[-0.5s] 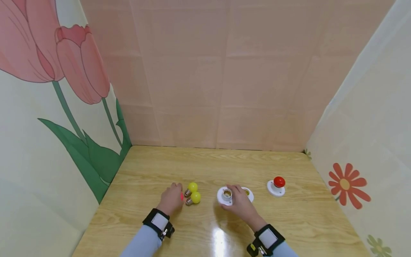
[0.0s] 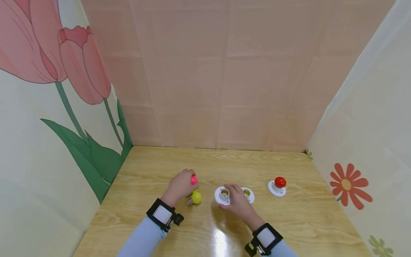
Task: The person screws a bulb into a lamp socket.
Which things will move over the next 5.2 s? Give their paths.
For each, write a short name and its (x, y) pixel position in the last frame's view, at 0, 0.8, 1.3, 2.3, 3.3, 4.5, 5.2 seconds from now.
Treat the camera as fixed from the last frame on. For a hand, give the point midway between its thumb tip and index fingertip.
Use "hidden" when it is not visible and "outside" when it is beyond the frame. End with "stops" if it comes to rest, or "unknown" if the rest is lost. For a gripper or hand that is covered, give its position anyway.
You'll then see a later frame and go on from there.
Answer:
pink light bulb: (194, 180) (220, 186) (220, 188) stops
left hand: (206, 181) (233, 186) (234, 188) stops

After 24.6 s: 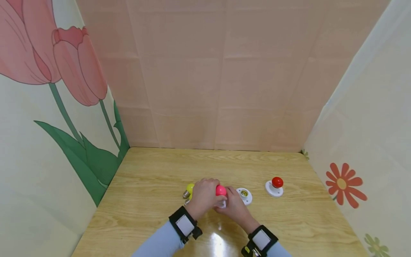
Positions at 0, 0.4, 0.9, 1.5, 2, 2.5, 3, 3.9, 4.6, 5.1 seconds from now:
pink light bulb: (221, 191) (221, 191) (220, 191) (221, 192) (221, 192) (221, 193) (222, 192) (244, 183) (265, 192) (266, 194)
white lamp socket: (222, 204) (222, 205) (221, 205) (221, 205) (221, 205) (219, 203) (220, 202) (240, 191) (261, 198) (261, 199)
left hand: (233, 193) (233, 192) (232, 192) (232, 193) (233, 193) (223, 179) (191, 173) (188, 197) stops
right hand: (227, 198) (227, 199) (226, 199) (227, 199) (227, 199) (228, 201) (230, 200) (250, 189) (270, 196) (271, 198)

